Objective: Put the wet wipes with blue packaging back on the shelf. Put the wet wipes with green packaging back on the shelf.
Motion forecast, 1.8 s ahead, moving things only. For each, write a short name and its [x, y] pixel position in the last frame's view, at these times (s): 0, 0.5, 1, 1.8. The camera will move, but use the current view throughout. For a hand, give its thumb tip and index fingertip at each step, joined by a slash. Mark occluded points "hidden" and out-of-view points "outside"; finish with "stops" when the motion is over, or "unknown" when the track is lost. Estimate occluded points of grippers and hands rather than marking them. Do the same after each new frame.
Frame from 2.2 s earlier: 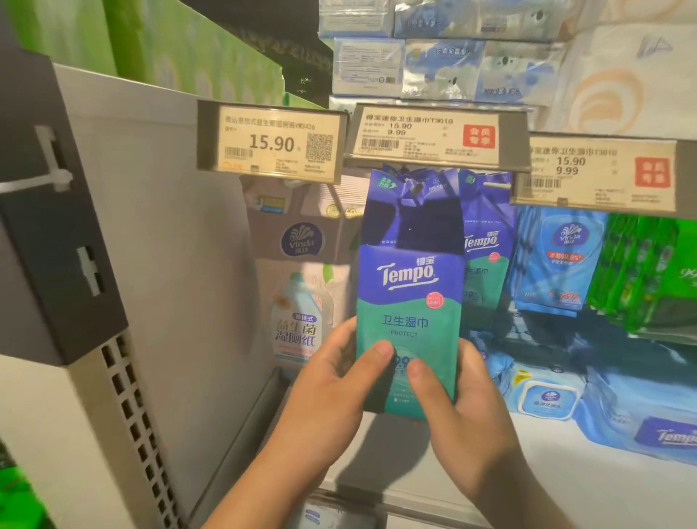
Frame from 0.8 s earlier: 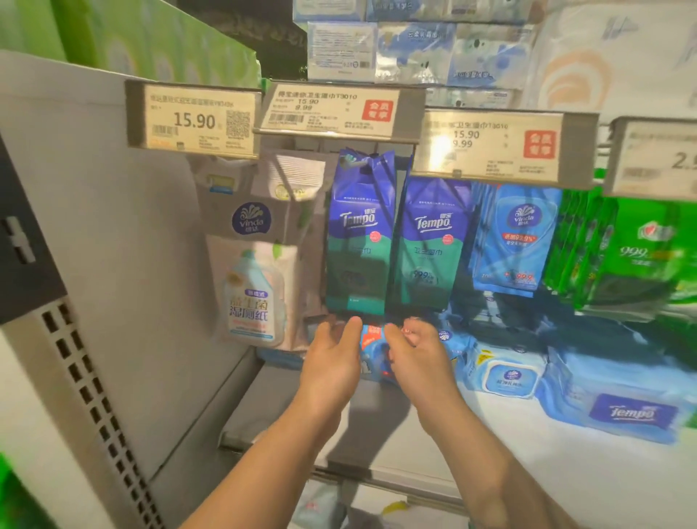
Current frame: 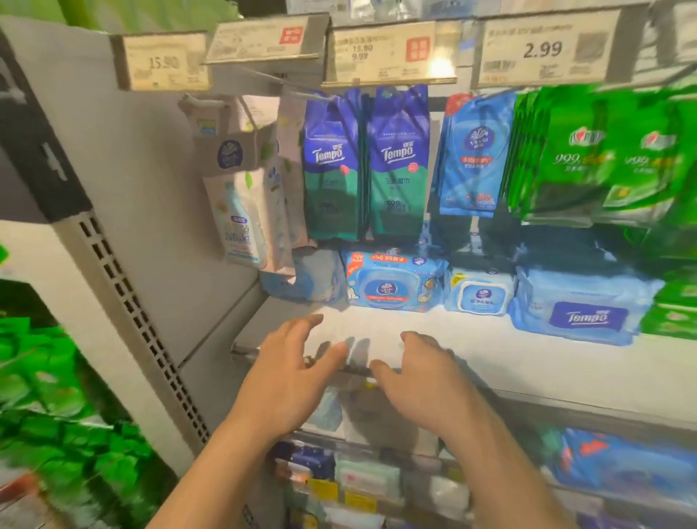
left hand: [346, 342]/[325, 312] [81, 520]/[70, 447] outside outside
right hand: [373, 359]/[401, 342] [172, 489]/[231, 440] outside outside

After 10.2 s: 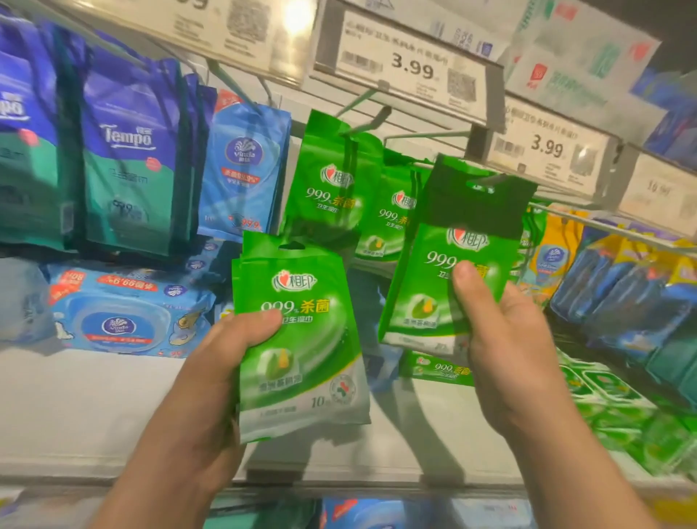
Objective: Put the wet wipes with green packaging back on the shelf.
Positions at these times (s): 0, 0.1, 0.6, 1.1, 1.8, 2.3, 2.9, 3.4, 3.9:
green wet wipes pack: [455, 262] [447, 255] [408, 219] [407, 216] [407, 216] [407, 216] hidden hidden hidden
green wet wipes pack: [300, 340] [294, 337] [292, 336] [322, 347] [479, 320] [477, 276] [436, 244] [409, 225] [409, 225]
green wet wipes pack: hidden hidden hidden hidden [339, 342] [332, 343] [325, 339] [315, 335] [337, 343]
left hand: [270, 322]/[280, 331] [303, 298]/[267, 327] [263, 311]/[295, 316] [224, 262]/[286, 342] [326, 297]/[334, 303] [304, 288]/[319, 306] [313, 302]/[332, 295] [299, 302]/[313, 299] [337, 326]/[334, 300]
right hand: [457, 272]/[434, 276] [446, 276]/[421, 288] [408, 243]/[400, 269] [343, 329]/[344, 327] [507, 317]/[487, 309] [506, 286]/[480, 290] [447, 264]/[454, 278] [414, 290]/[406, 311] [388, 353]/[386, 382]

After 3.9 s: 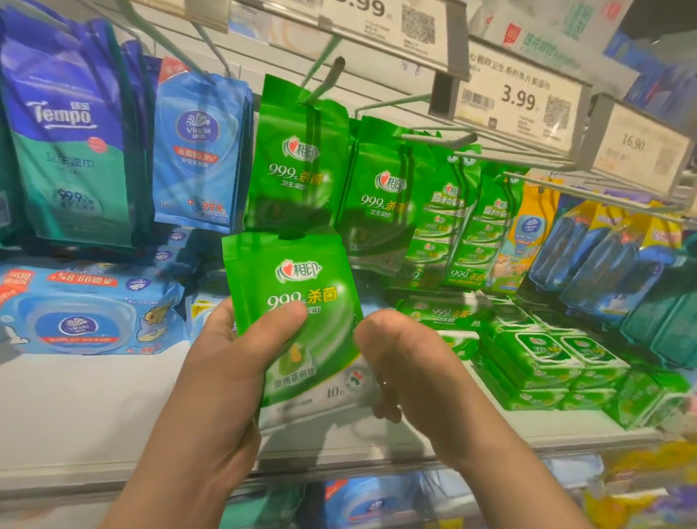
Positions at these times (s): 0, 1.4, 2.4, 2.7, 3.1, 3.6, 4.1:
green wet wipes pack: [305, 327] [454, 230] [379, 196] stops
green wet wipes pack: hidden [298, 319] [285, 317] [303, 319] [349, 318] [462, 258] [439, 242]
green wet wipes pack: hidden hidden hidden hidden [263, 306] [306, 309] [300, 306]
left hand: [305, 309]/[304, 282] [297, 304]/[302, 279] [295, 328]/[290, 283] [321, 340]/[290, 278] [297, 290]/[297, 268] [316, 305]/[315, 273] [307, 303]/[307, 271]
right hand: [360, 334]/[361, 364] [494, 277]/[470, 295] [378, 278]/[360, 299] [358, 317]/[340, 346] [370, 325]/[369, 337] [480, 313]/[476, 311] [464, 289]/[444, 307]

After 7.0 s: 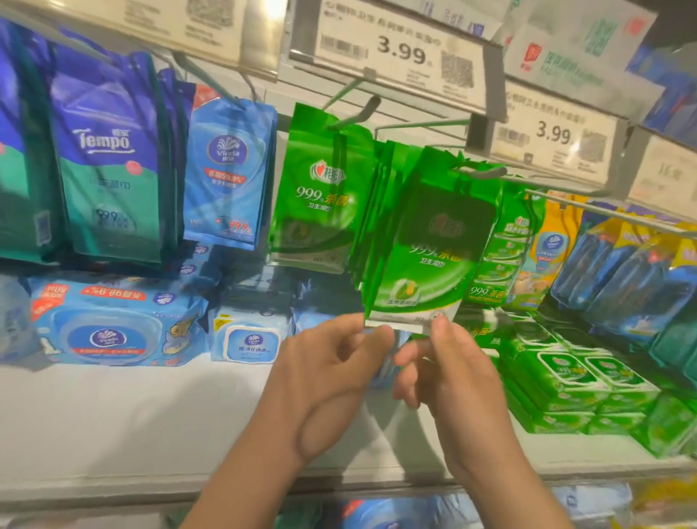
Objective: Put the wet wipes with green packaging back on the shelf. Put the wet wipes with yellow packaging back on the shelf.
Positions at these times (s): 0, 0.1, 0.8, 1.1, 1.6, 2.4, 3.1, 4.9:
green wet wipes pack: [432, 245] [421, 257] stops
left hand: [392, 326]/[387, 342] [384, 360]/[382, 354] outside/[336, 498] outside unknown

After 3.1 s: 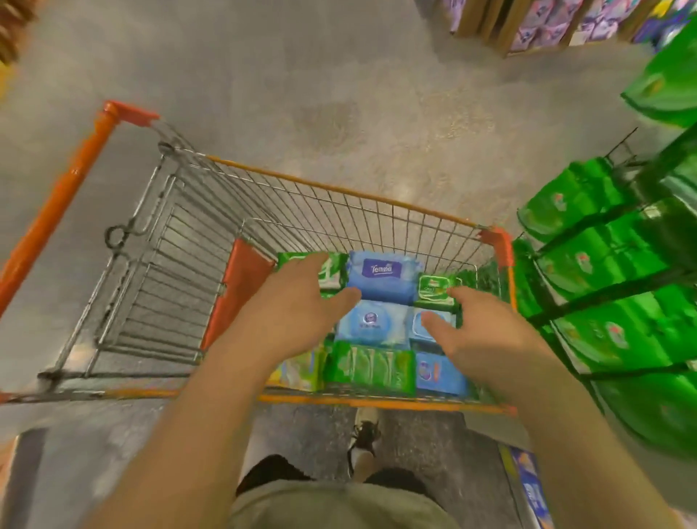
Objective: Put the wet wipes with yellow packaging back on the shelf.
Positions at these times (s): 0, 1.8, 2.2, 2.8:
bunch of yellow wet wipes packs: [296, 371] [274, 360] [275, 358] [273, 330]
right hand: [424, 307]/[449, 282] [291, 361]/[294, 344] [291, 370]/[297, 345] [269, 336]/[287, 335]

